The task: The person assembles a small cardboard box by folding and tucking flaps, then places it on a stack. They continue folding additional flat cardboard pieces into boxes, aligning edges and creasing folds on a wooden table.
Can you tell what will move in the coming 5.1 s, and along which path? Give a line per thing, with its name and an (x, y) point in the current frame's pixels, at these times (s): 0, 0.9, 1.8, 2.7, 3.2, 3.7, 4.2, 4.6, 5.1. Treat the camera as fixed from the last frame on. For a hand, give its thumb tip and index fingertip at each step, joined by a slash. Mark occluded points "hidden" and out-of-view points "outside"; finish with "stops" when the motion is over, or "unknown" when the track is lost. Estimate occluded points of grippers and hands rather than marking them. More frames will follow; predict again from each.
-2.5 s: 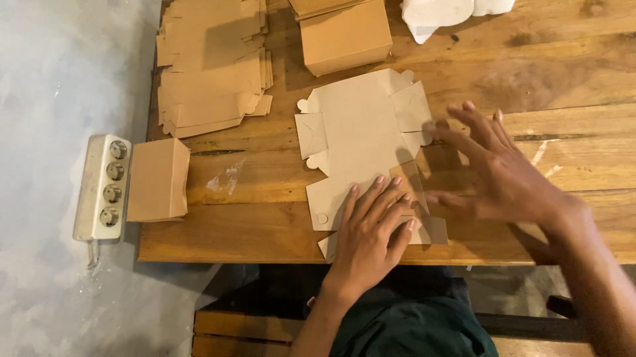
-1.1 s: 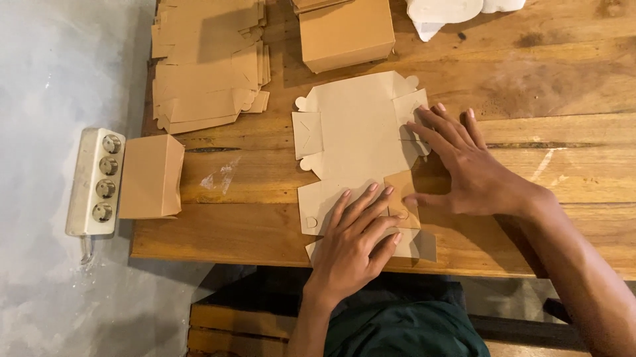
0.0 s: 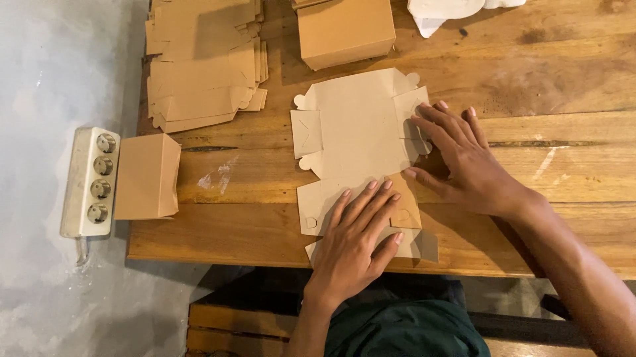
flat die-cut cardboard box blank: (363, 169) (365, 168) (364, 167) (357, 173) (357, 179) (354, 180) (357, 175) stops
left hand: (400, 234)/(398, 194) (401, 234)/(399, 192) (401, 234)/(395, 192) (311, 225)/(292, 193) (302, 217)/(298, 205) (319, 219)/(322, 200) (325, 202)/(315, 165) (339, 235)/(326, 168) (327, 209)/(320, 167)
right hand: (410, 174)/(409, 118) (410, 229)/(407, 119) (407, 218)/(407, 120) (410, 179)/(406, 125) (393, 185)/(346, 164) (381, 189)/(337, 185) (366, 204)/(333, 201) stops

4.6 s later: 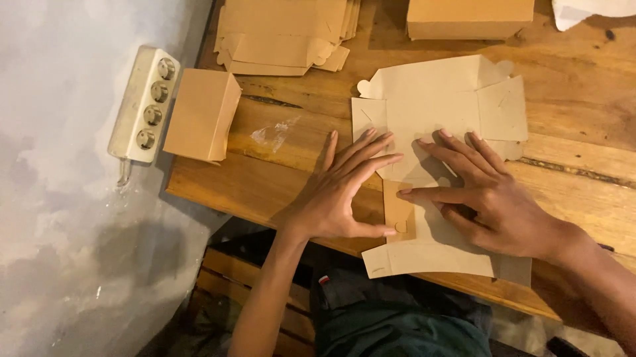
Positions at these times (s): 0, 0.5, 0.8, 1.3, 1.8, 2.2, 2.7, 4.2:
left hand: (396, 233)/(402, 158) (390, 203)/(396, 155) (388, 192)/(393, 153) (394, 240)/(400, 156) (389, 198)/(395, 153) (393, 205)/(396, 154) (396, 239)/(400, 157) (395, 205)/(401, 184)
right hand: (442, 204)/(403, 193) (438, 205)/(402, 193) (436, 206)/(400, 194) (437, 208)/(402, 195) (437, 207)/(401, 195) (438, 207)/(401, 194) (437, 207)/(401, 196) (510, 218)/(473, 183)

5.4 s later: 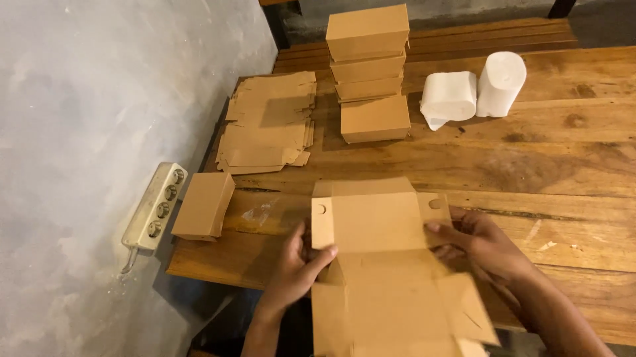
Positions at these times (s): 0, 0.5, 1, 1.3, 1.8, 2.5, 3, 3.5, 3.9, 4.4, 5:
flat die-cut cardboard box blank: (383, 270) (379, 254) (379, 240) stops
left hand: (333, 247)/(327, 222) (397, 240)/(391, 214) (394, 221)/(392, 197) (395, 217)/(390, 197) (395, 218)/(396, 207) (396, 223)/(396, 208) (394, 223)/(391, 209) (394, 222)/(397, 211) stops
right hand: (430, 229)/(424, 228) (426, 210)/(434, 230) (415, 210)/(413, 197) (409, 239)/(402, 164) (406, 213)/(402, 162) (406, 236)/(401, 167) (405, 227)/(400, 166) (407, 201)/(401, 167) (407, 210)/(400, 168) (409, 241)/(400, 167) (409, 197)/(402, 168)

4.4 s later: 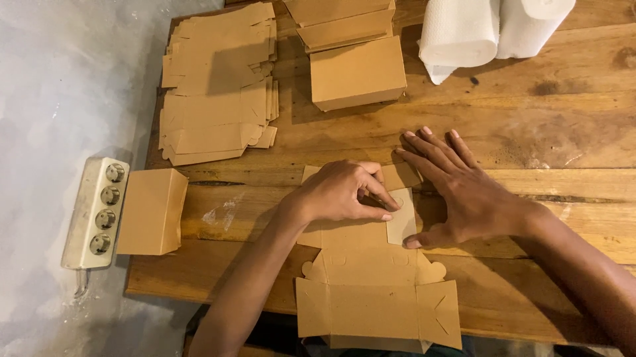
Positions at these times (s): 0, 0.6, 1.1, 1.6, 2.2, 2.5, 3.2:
flat die-cut cardboard box blank: (370, 249) (370, 249) (370, 249) (369, 250) (366, 256) (367, 262) (364, 269)
left hand: (389, 220)/(395, 208) (389, 221)/(394, 208) (390, 220)/(394, 209) (389, 221)/(394, 210) (306, 212)/(301, 190) (317, 246)/(297, 196) (311, 264)/(314, 219)
right hand: (408, 247)/(394, 151) (407, 192)/(396, 152) (408, 245)/(395, 149) (408, 221)/(396, 149) (407, 218)/(396, 157) (411, 245)/(392, 155) (390, 216)/(362, 192)

